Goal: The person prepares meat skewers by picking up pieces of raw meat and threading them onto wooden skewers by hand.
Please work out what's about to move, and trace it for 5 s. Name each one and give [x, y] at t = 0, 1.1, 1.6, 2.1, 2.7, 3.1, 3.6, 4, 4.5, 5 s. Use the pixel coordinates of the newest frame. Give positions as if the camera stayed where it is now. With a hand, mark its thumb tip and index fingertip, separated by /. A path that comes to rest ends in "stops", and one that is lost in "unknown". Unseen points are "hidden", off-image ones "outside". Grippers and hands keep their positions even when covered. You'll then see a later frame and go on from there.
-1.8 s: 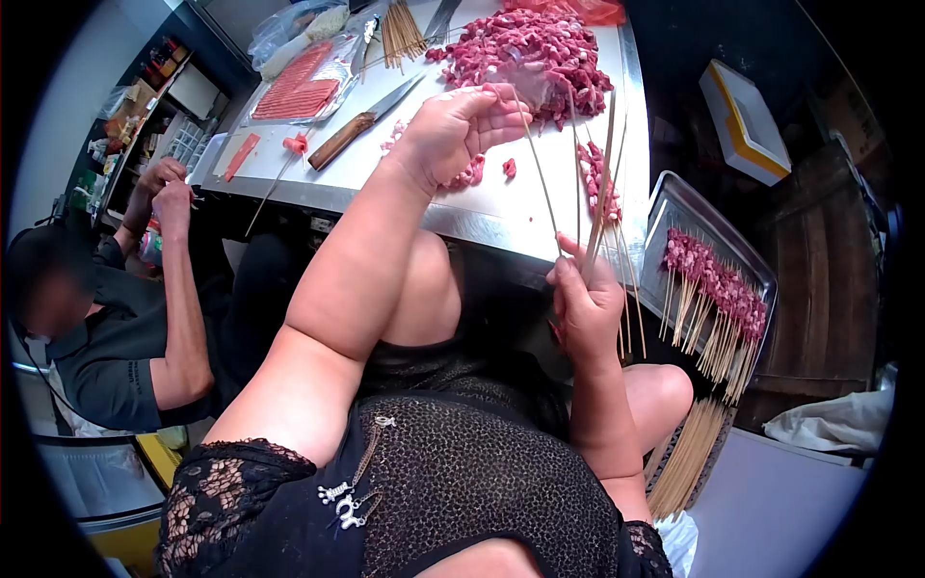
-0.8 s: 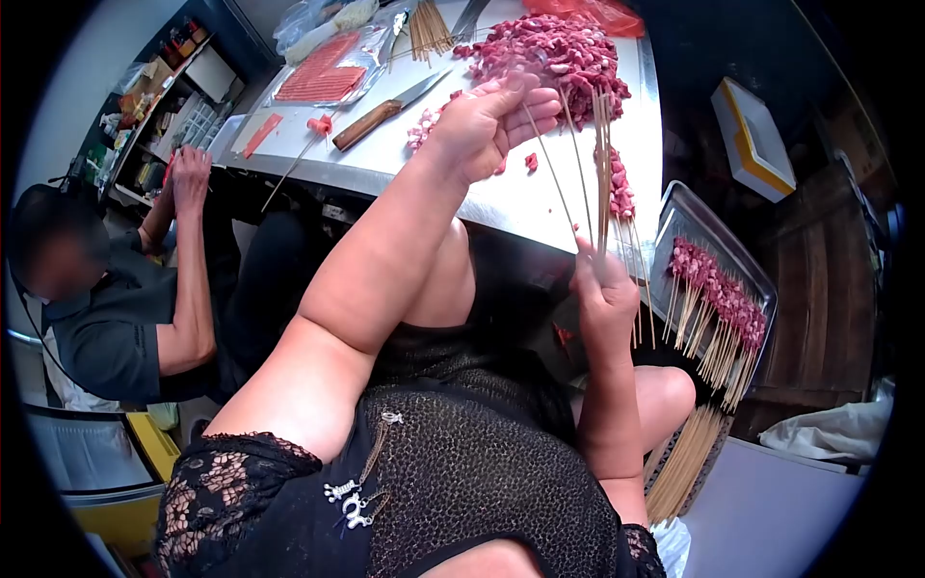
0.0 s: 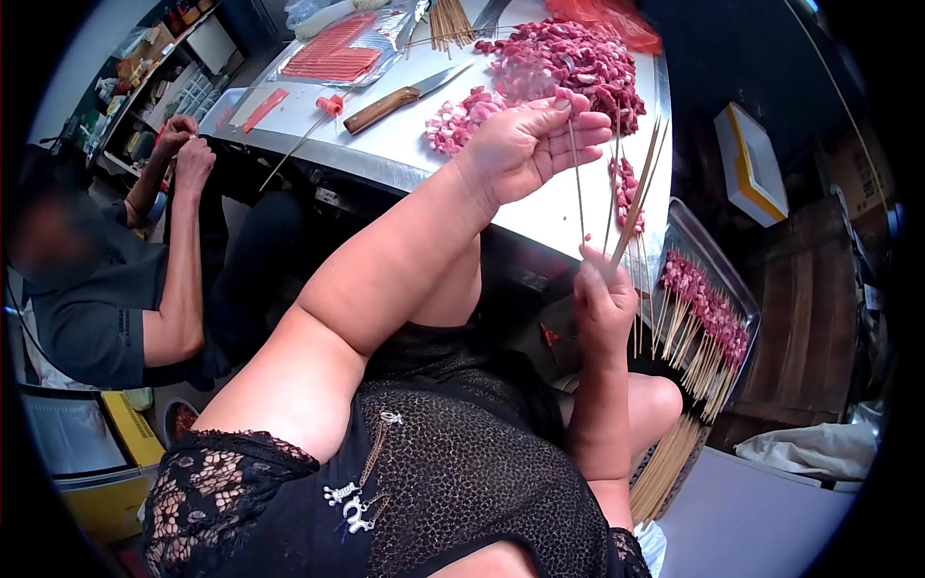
bunch of bare wooden skewers: [630, 224] [642, 221] [643, 226] [624, 220] [607, 211] [611, 216] [615, 219] [635, 213] [607, 218] [600, 202]
wooden skewer: [578, 185] [593, 165] [594, 172] [582, 180] [559, 178] [567, 179] [566, 178] [583, 173] [558, 180] [550, 164]
oblong red meat piece: [567, 100] [594, 182] [595, 189] [585, 195] [564, 195] [570, 195] [567, 193] [586, 187] [561, 195] [551, 177]
pale fatty meat piece: hidden hidden [519, 116] [561, 102] [541, 93] [552, 95] [562, 110] [574, 93] [551, 127] [550, 132]
left hand: [557, 98]/[582, 102] [556, 135]/[558, 132] [515, 122]/[508, 116] [557, 97]/[563, 106] [541, 92]/[551, 103] [542, 92]/[559, 102] [564, 110]/[577, 116] [559, 101]/[573, 106] [540, 97]/[563, 105] [544, 102]/[555, 113]
right hand: [586, 266]/[583, 249] [595, 253]/[589, 236] [598, 260]/[591, 244] [592, 262]/[588, 246] [579, 260]/[573, 247] [580, 259]/[576, 245] [576, 261]/[571, 246] [590, 259]/[586, 241] [568, 262]/[565, 247] [556, 248]/[547, 233]

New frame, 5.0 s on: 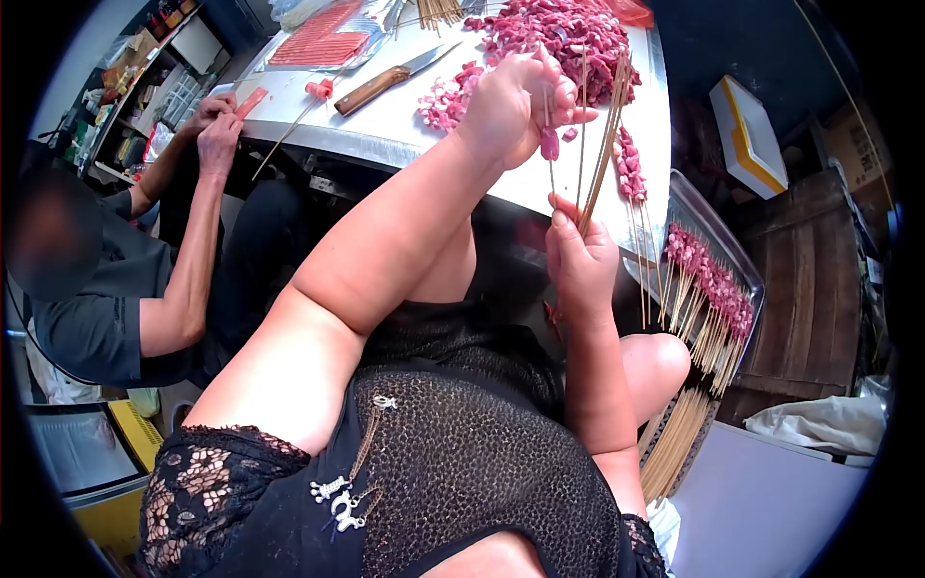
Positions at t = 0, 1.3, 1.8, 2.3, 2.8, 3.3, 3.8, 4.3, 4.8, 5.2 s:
bunch of bare wooden skewers: [601, 166] [658, 180] [653, 181] [655, 186] [637, 180] [624, 174] [629, 182] [649, 173] [695, 185] [700, 192]
wooden skewer: [548, 130] [609, 135] [605, 137] [609, 140] [590, 139] [576, 140] [580, 142] [603, 130] [654, 131] [656, 139]
oblong red meat piece: [549, 143] [610, 148] [607, 152] [610, 156] [593, 154] [578, 155] [584, 156] [604, 143] [652, 145] [655, 154]
pale fatty meat piece: [546, 95] [607, 116] [604, 120] [607, 123] [586, 123] [574, 128] [576, 128] [615, 122] [655, 118] [657, 126]
small pink meat piece: hidden hidden hidden hidden [560, 55] [556, 53] [575, 60] [605, 87] [657, 100] [661, 111]
left hand: [538, 66]/[551, 76] [506, 67]/[511, 63] [505, 72]/[511, 67] [530, 88]/[524, 88] [539, 47]/[560, 60] [552, 54]/[566, 62] [564, 56]/[580, 64] [599, 87]/[617, 92] [569, 76]/[567, 70] [565, 83]/[569, 70]
right hand: [558, 215]/[548, 201] [612, 219]/[604, 202] [606, 223]/[599, 206] [608, 226]/[600, 210] [599, 221]/[589, 206] [586, 221]/[580, 206] [591, 222]/[584, 207] [602, 212]/[595, 195] [641, 215]/[638, 196] [644, 222]/[641, 203]

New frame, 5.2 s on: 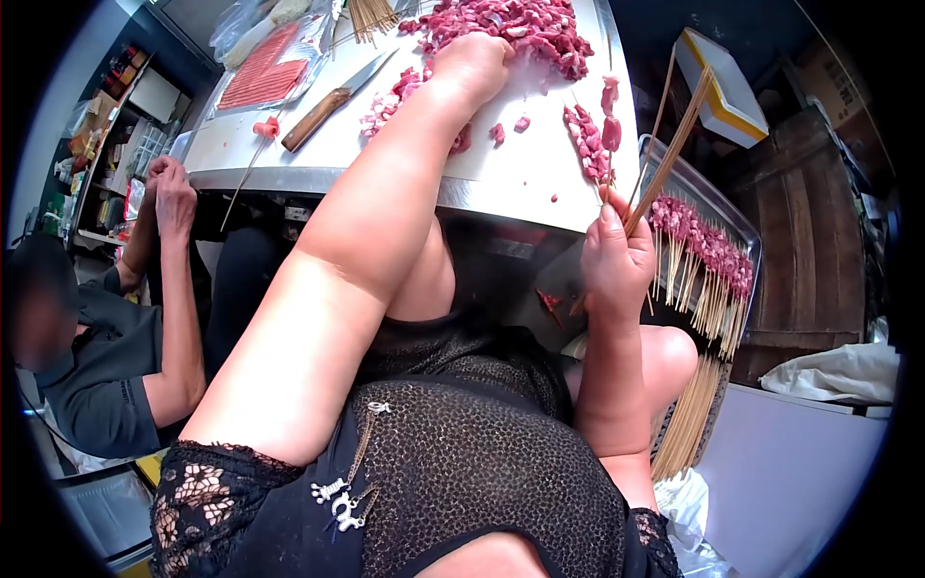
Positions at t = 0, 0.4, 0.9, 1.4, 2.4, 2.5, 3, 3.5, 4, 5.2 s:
bunch of bare wooden skewers: [668, 166] [637, 159] [614, 172] [616, 171] [586, 172] [587, 177] [578, 174] [584, 174] [590, 167] [592, 162]
wooden skewer: [610, 116] [573, 115] [555, 132] [557, 132] [534, 142] [535, 142] [523, 145] [527, 143] [533, 138] [534, 137]
oblong red meat piece: [611, 133] [576, 132] [560, 148] [562, 149] [540, 159] [541, 158] [530, 161] [536, 159] [542, 154] [544, 152]
pale fatty meat piece: [608, 101] [572, 98] [551, 116] [554, 117] [527, 129] [528, 129] [516, 132] [518, 130] [526, 125] [527, 121]
small pink meat piece: [610, 84] [572, 77] [549, 97] [550, 98] [524, 116] [524, 114] [511, 119] [513, 114] [522, 114] [524, 105]
red meat chunk: hidden hidden hidden hidden [487, 46] [493, 51] [471, 44] [495, 44] [495, 54] [507, 67]
left hand: [507, 71]/[509, 56] [493, 59]/[500, 55] [457, 49]/[477, 60] [479, 74]/[482, 60] [484, 46]/[502, 53] [489, 50]/[504, 56] [470, 42]/[487, 43] [486, 49]/[498, 43] [491, 51]/[516, 53] [496, 63]/[522, 70]
right hand: [610, 209]/[604, 189] [585, 209]/[576, 190] [571, 223]/[563, 204] [573, 219]/[563, 202] [558, 224]/[549, 211] [559, 223]/[551, 210] [553, 227]/[544, 213] [559, 228]/[552, 214] [567, 226]/[562, 210] [569, 225]/[564, 206]

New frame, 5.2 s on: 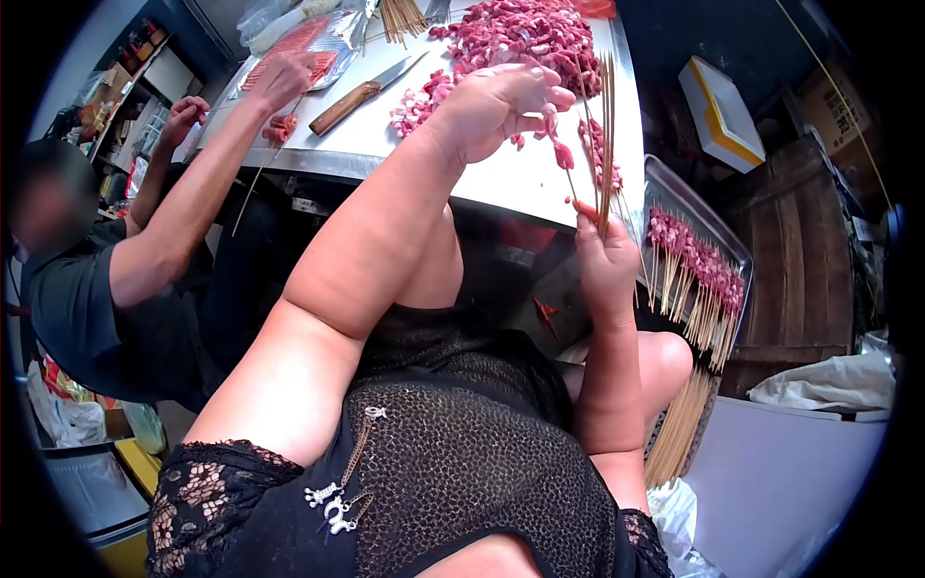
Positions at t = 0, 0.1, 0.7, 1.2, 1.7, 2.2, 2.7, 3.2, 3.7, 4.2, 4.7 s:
bunch of bare wooden skewers: [606, 166] [609, 165] [592, 163] [591, 160] [615, 162] [648, 183] [603, 185] [604, 181] [609, 183] [614, 179] [603, 165]
wooden skewer: [556, 140] [557, 139] [538, 123] [535, 121] [557, 119] [602, 145] [546, 149] [551, 149] [558, 152] [562, 147] [550, 135]
oblong red meat piece: [564, 155] [562, 153] [541, 130] [537, 131] [561, 133] [605, 163] [552, 161] [557, 164] [564, 166] [567, 161] [554, 147]
small pink meat piece: [549, 111] [551, 110] hidden hidden hidden hidden [542, 133] [545, 131] [552, 134] [556, 128] hidden
red meat chunk: [541, 75] [545, 78] [531, 87] [542, 93] [554, 101] [547, 113] [540, 125] [541, 114] [547, 117] [553, 115] hidden
small red meat chunk: [517, 140] [517, 140] hidden hidden hidden hidden [520, 65] [516, 51] [527, 61] [538, 66] [540, 79]
left hand: [532, 71]/[553, 79] [540, 75]/[560, 84] [538, 82]/[549, 82] [537, 80]/[549, 81] [512, 46]/[568, 76] [512, 140]/[516, 135] [512, 60]/[530, 74] [509, 49]/[528, 56] [516, 58]/[537, 65] [527, 65]/[547, 72] [549, 80]/[562, 82]
right hand: [582, 221]/[578, 205] [580, 220]/[576, 206] [570, 214]/[565, 196] [555, 210]/[542, 192] [572, 208]/[563, 192] [604, 219]/[600, 201] [573, 228]/[564, 216] [578, 230]/[568, 220] [588, 233]/[584, 223] [591, 227]/[584, 217] [573, 215]/[563, 205]

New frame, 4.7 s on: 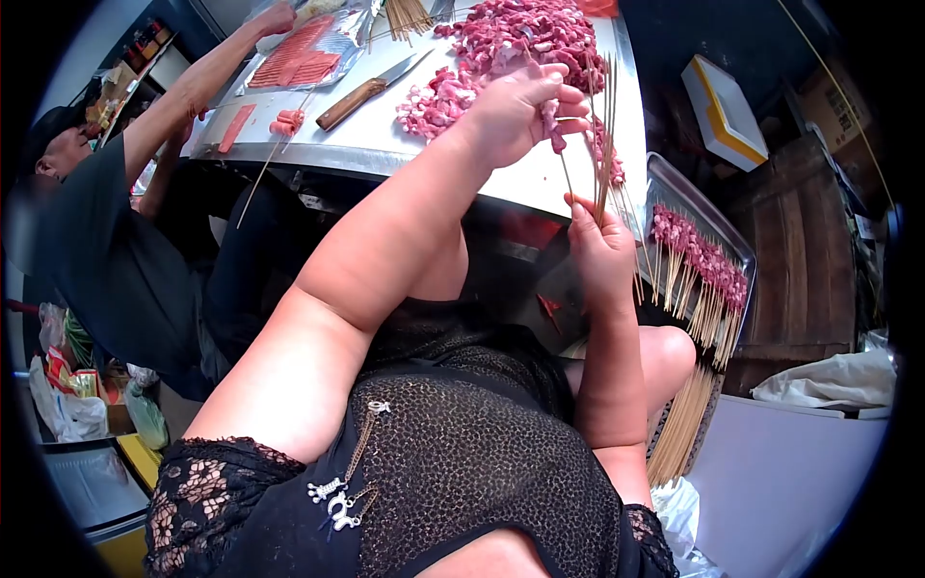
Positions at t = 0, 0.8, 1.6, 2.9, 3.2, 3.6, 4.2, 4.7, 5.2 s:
bunch of bare wooden skewers: [606, 159] [585, 158] [678, 120] [607, 173] [606, 166] [610, 162] [603, 168] [596, 159] [611, 144]
wooden skewer: [554, 130] [543, 127] [604, 174] stops
wooden skewer: hidden hidden hidden [560, 154] [558, 151] [558, 148] [559, 152] [541, 140] [556, 140]
dark red meat chunk: hidden hidden hidden [525, 60] [528, 59] [534, 59] [544, 63] [527, 71] [551, 106]
left hand: [552, 75]/[566, 78] [536, 65]/[560, 85] [510, 103]/[513, 94] [530, 62]/[541, 72] [532, 64]/[547, 73] [537, 66]/[557, 74] [528, 62]/[546, 68] [514, 60]/[536, 63] [542, 82]/[561, 92]
right hand: [576, 208]/[566, 198] [558, 211]/[547, 201] [647, 179]/[624, 178] [582, 215]/[578, 204] [576, 210]/[572, 199] [571, 205]/[563, 192] [577, 212]/[576, 200] [562, 204]/[554, 193] [565, 194]/[557, 182]

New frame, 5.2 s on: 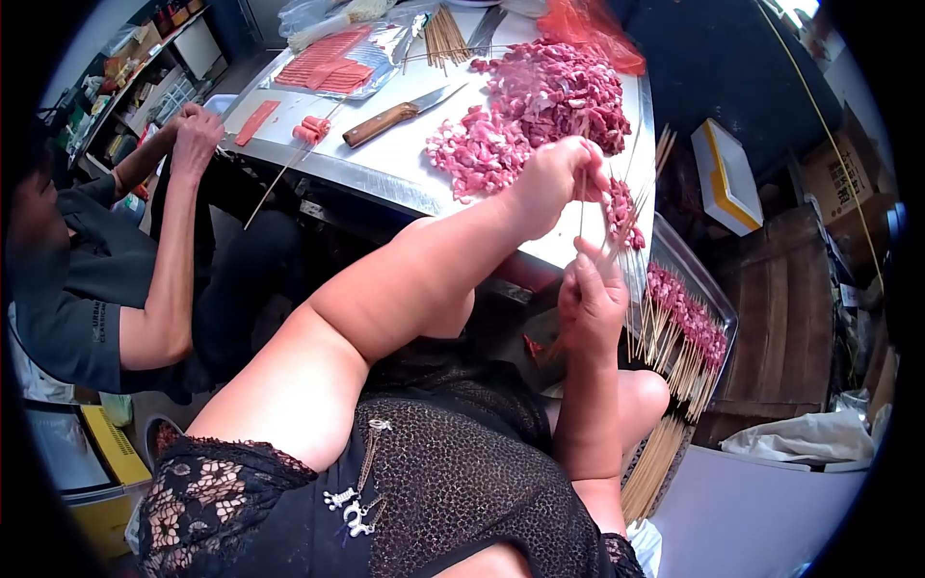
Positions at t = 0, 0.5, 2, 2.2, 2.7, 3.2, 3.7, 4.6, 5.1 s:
bunch of bare wooden skewers: [632, 217] [635, 224] [634, 232] [634, 232] [632, 230] [642, 230] [650, 231] [635, 232] [630, 219]
wooden skewer: [582, 205] [588, 192] [591, 201] [590, 200] [588, 199] [600, 197] [597, 194] [589, 196] [588, 191]
dark red meat chunk: [585, 173] [587, 210] [593, 226] [593, 226] [590, 223] [600, 220] [598, 218] stops
pink and white meat piece: hidden hidden [580, 121] [581, 120] [585, 122] [606, 143] [596, 148] [588, 125] [587, 126]
left hand: [581, 149]/[597, 162] [538, 105]/[531, 102] [578, 118]/[586, 124] [579, 114]/[588, 124] [580, 117]/[588, 125] [605, 139]/[615, 148] [580, 120]/[597, 126] [576, 116]/[600, 124] [577, 122]/[599, 134]
right hand: [583, 257]/[577, 244] [589, 261]/[584, 248] [600, 277]/[598, 261] [600, 276]/[596, 260] [599, 273]/[596, 259] stops

